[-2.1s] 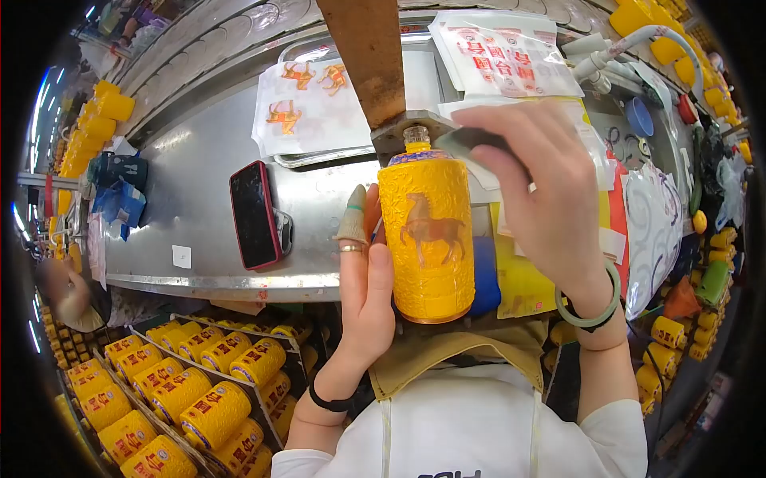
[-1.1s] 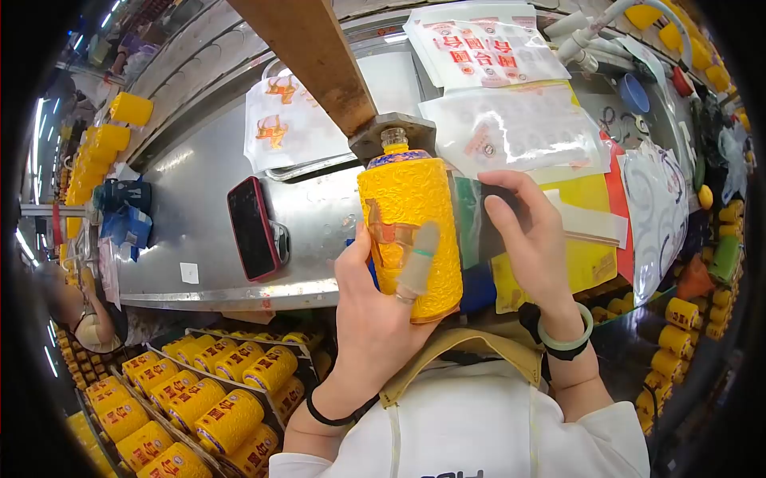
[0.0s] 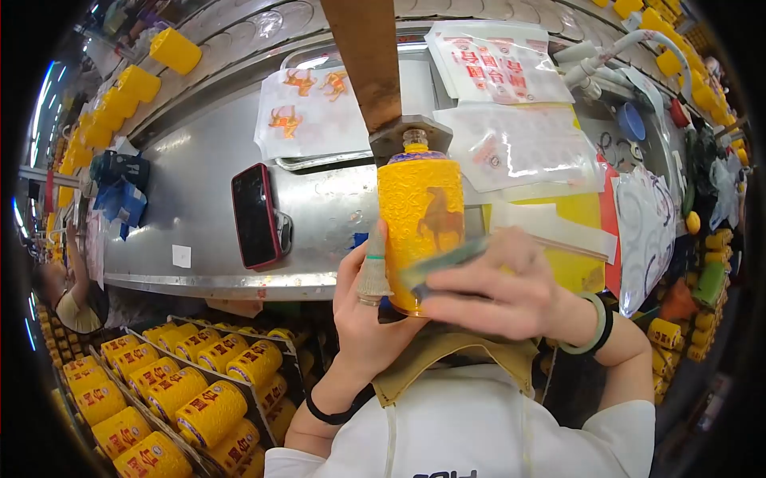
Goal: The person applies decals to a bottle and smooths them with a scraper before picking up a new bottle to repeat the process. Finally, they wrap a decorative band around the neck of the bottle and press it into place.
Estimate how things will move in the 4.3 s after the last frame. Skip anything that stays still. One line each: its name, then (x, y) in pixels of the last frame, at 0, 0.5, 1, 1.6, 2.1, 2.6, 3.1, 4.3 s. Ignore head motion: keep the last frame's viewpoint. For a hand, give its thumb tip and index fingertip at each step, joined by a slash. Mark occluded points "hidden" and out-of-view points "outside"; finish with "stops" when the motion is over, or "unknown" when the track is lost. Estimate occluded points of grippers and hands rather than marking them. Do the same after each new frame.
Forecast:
green and black scraper: (443, 263) (455, 219) (467, 173) (467, 309) (605, 148) (604, 131) (486, 291) (491, 272)
left hand: (440, 299)/(386, 227) (446, 299)/(380, 226) (431, 296)/(380, 226) (452, 308)/(385, 226) (441, 279)/(402, 227) (384, 240)/(390, 213) (449, 328)/(382, 219) unknown
right hand: (458, 310)/(435, 302) (428, 306)/(409, 296) (470, 182)/(465, 164) (473, 307)/(469, 289) (608, 149)/(606, 141) (598, 137)/(601, 129) (448, 288)/(458, 281) (444, 278)/(465, 261)

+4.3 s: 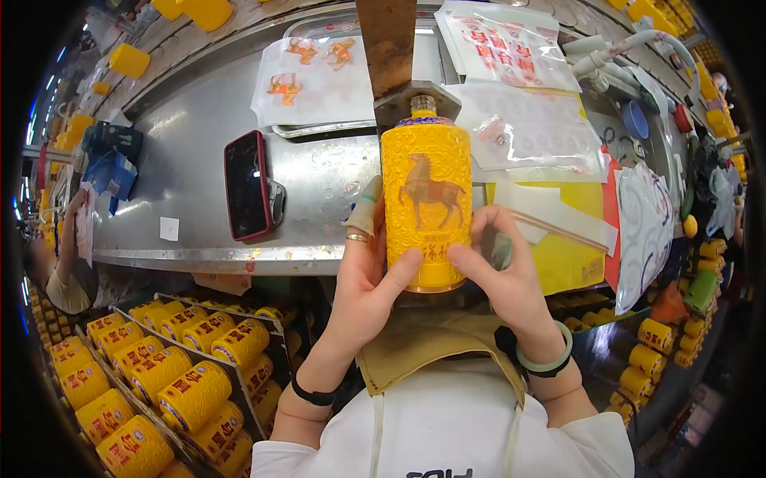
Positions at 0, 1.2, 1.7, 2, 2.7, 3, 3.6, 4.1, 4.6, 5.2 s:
green and black scraper: (498, 249) (497, 248) (497, 247) (506, 220) (433, 215) (459, 264) (473, 255) (508, 241) (507, 255) (493, 256)
right hand: (448, 252)/(470, 237) (447, 253)/(470, 235) (447, 253)/(468, 232) (500, 221)/(501, 183) (459, 214)/(427, 183) (462, 310)/(446, 311) (478, 253)/(479, 220) (518, 221)/(522, 197) (516, 240)/(520, 227) (500, 243)/(504, 227)

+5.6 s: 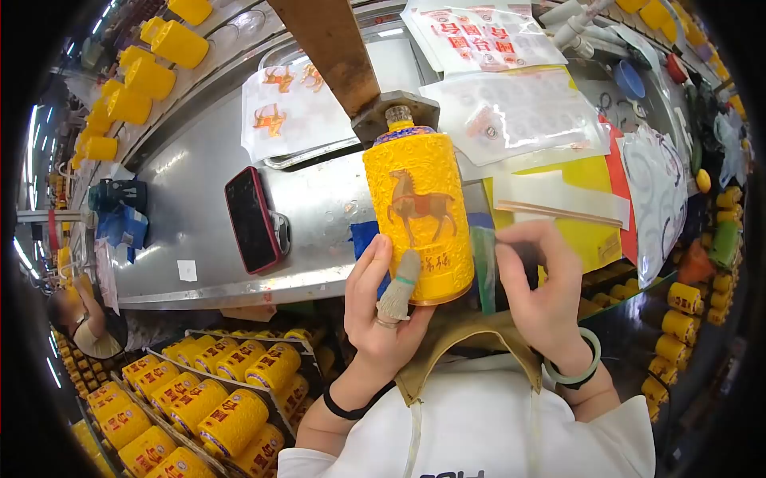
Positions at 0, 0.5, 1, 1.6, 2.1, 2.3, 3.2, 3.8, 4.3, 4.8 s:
green and black scraper: (498, 266) (451, 289) (497, 273) (504, 209) (503, 216) (497, 218) (461, 133) (497, 163) (518, 190) (526, 202)
left hand: (430, 283)/(408, 252) (429, 282)/(387, 241) (423, 286)/(386, 243) (435, 294)/(375, 236) (479, 316)/(428, 215) (479, 323)/(439, 224) (445, 286)/(367, 224) (448, 293)/(371, 219) (421, 280)/(384, 229) (468, 289)/(379, 213)
right hand: (500, 252)/(503, 239) (445, 272)/(446, 255) (497, 257)/(499, 243) (509, 192)/(508, 167) (509, 200)/(506, 181) (503, 204)/(499, 182) (471, 155)/(450, 122) (495, 155)/(497, 126) (526, 176)/(526, 154) (541, 190)/(537, 172)

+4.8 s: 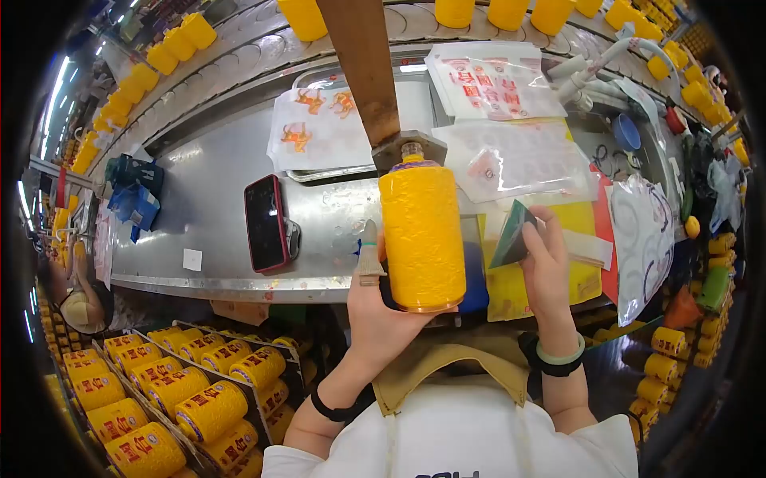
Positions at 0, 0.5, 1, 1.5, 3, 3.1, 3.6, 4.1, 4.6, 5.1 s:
green and black scraper: (512, 235) (534, 226) hidden hidden (581, 121) (564, 145) (445, 187) (464, 168) (484, 194) (477, 215)
large red Chinese character decal: hidden hidden hidden hidden (549, 107) (516, 137) (421, 222) stops
left hand: (454, 302)/(386, 229) (446, 295)/(393, 230) (435, 290)/(387, 232) (436, 288)/(384, 240) (441, 296)/(381, 221) (444, 302)/(379, 220) (429, 248)/(383, 188) (430, 251)/(389, 190) (408, 224)/(381, 181) (412, 213)/(388, 176)
right hand: (525, 226)/(524, 210) (510, 212)/(514, 212) (568, 113)/(570, 111) (575, 113)/(570, 106) (554, 113)/(554, 107) (529, 143)/(525, 130) (433, 190)/(411, 172) (413, 176)/(429, 166) (443, 187)/(447, 165) (431, 217)/(446, 174)

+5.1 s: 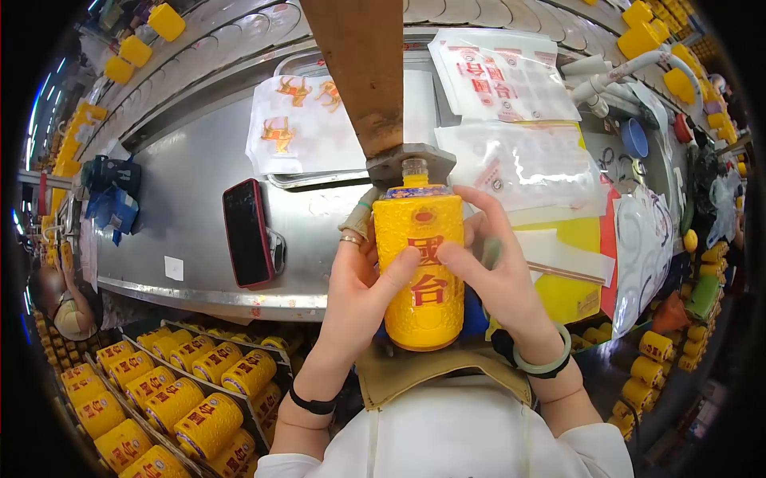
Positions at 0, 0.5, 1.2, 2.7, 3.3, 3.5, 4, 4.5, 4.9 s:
green and black scraper: (490, 251) (490, 252) (490, 251) (490, 242) (486, 186) (490, 165) (484, 233) stops
left hand: (416, 251)/(385, 195) (427, 259)/(382, 190) (406, 245)/(378, 191) (410, 245)/(373, 191) (429, 257)/(382, 193) (429, 256)/(382, 191) (410, 250)/(379, 192) (409, 249)/(372, 192) (401, 249)/(369, 194)
right hand: (437, 253)/(454, 196) (436, 253)/(453, 196) (437, 249)/(453, 195) (440, 240)/(450, 192) (479, 182)/(481, 154) (499, 163)/(490, 133) (432, 246)/(447, 194) stops

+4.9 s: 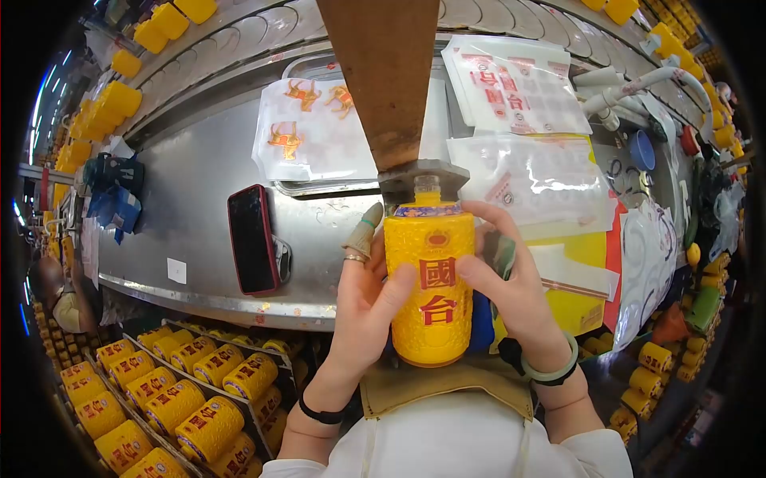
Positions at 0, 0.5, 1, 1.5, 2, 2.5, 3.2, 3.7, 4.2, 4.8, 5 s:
green and black scraper: (499, 253) (499, 254) (498, 255) (508, 235) (492, 213) (441, 237) (509, 247) (506, 268) (497, 287) (499, 293) (495, 293)
left hand: (413, 268)/(381, 209) (420, 269)/(382, 207) (423, 271)/(381, 206) (437, 279)/(383, 206) (437, 280)/(385, 205) (440, 276)/(387, 206) (432, 259)/(392, 201) (417, 288)/(375, 223) (419, 304)/(378, 229) (419, 301)/(383, 230) (424, 304)/(387, 231)

